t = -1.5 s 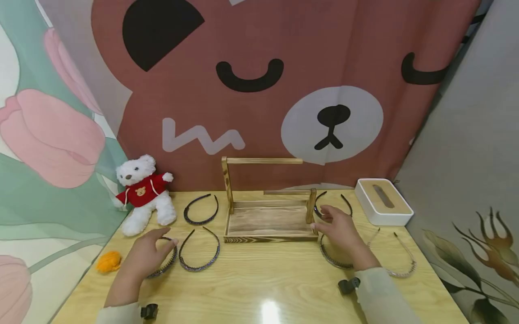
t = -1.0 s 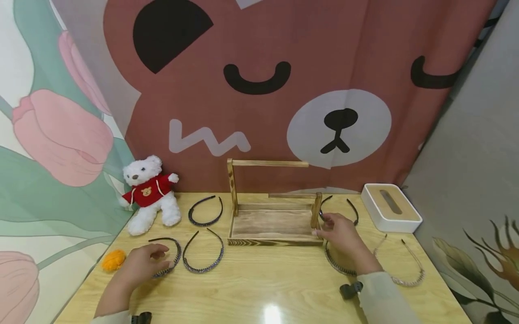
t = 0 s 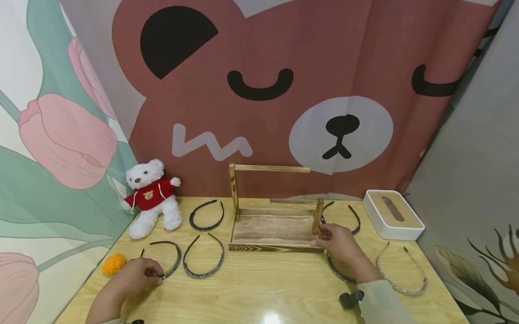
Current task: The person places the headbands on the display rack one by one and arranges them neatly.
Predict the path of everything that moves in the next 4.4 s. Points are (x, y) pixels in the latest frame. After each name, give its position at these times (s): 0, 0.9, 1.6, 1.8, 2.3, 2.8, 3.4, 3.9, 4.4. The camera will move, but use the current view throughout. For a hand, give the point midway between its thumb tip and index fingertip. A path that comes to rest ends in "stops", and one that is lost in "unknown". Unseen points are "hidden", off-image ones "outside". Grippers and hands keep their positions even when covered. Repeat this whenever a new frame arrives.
blue rhinestone headband: (166, 274) (160, 221) (192, 178) (206, 164) (230, 138) (240, 145) (247, 170) (248, 174) (248, 176)
left hand: (164, 279) (160, 227) (190, 186) (204, 171) (230, 144) (240, 150) (248, 172) stops

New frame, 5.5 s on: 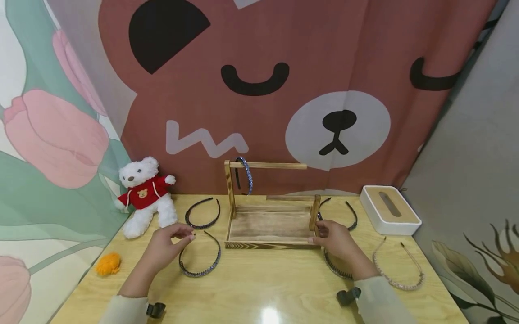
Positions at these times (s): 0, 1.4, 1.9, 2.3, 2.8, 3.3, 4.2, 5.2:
blue rhinestone headband: (200, 274) (202, 276) (202, 266) (199, 235) (201, 211) (183, 169) (217, 136) (232, 160)
left hand: (196, 234) (191, 279) (193, 270) (188, 244) (192, 219) (183, 181) (219, 143) (235, 168)

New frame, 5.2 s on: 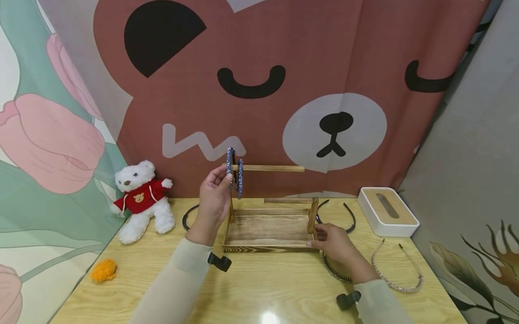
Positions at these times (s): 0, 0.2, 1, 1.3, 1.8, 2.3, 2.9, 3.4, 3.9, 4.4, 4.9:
blue rhinestone headband: (230, 163) (229, 164) (233, 173) (234, 175) stops
dark navy toothed headband: (185, 222) (185, 222) (185, 222) (185, 222) (185, 222) (185, 222) (185, 222) (199, 227) (206, 231) (196, 210) (189, 204)
left hand: (232, 171) (233, 173) (235, 178) (235, 179) (236, 179) (226, 189) (197, 228) (199, 233) (206, 235) (199, 212) (192, 205)

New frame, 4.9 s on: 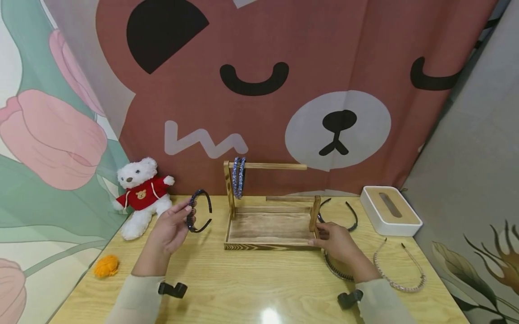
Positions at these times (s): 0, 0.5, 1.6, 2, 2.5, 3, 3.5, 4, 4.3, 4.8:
dark navy toothed headband: (193, 202) (189, 189) (200, 143) (207, 142) (221, 155) (227, 166) (231, 172) stops
left hand: (194, 202) (189, 193) (197, 148) (206, 146) (221, 157) (228, 166) (232, 169) (229, 172) (228, 198) (229, 228)

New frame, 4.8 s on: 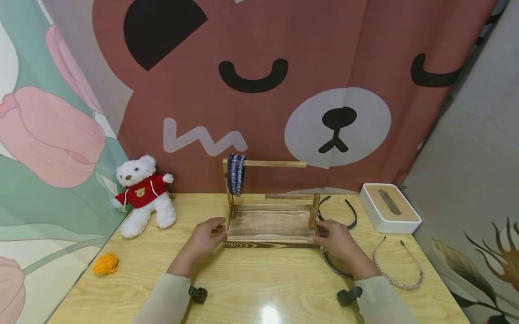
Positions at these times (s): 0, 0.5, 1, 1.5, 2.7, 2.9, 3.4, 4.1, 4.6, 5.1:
black headband with champagne rhinestones: (336, 271) (336, 271) (336, 271) (336, 271) (336, 271) (341, 273) (343, 278) (351, 225) (349, 208) (341, 173)
right hand: (313, 231) (314, 230) (313, 230) (314, 231) (352, 274) (353, 281) (355, 286) (356, 231) (353, 205) (346, 175)

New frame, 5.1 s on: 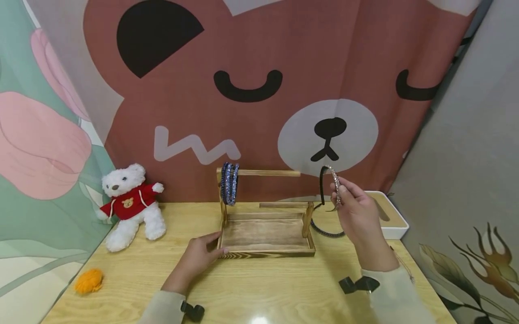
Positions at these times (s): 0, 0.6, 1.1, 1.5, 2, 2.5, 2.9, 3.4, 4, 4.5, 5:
black headband with champagne rhinestones: (336, 182) (315, 168) (277, 170) (256, 170) (246, 180) (241, 181) stops
right hand: (340, 183) (320, 167) (281, 169) (258, 171) (247, 179) (242, 180) (243, 180) (265, 208) (344, 250) (381, 270) (390, 286)

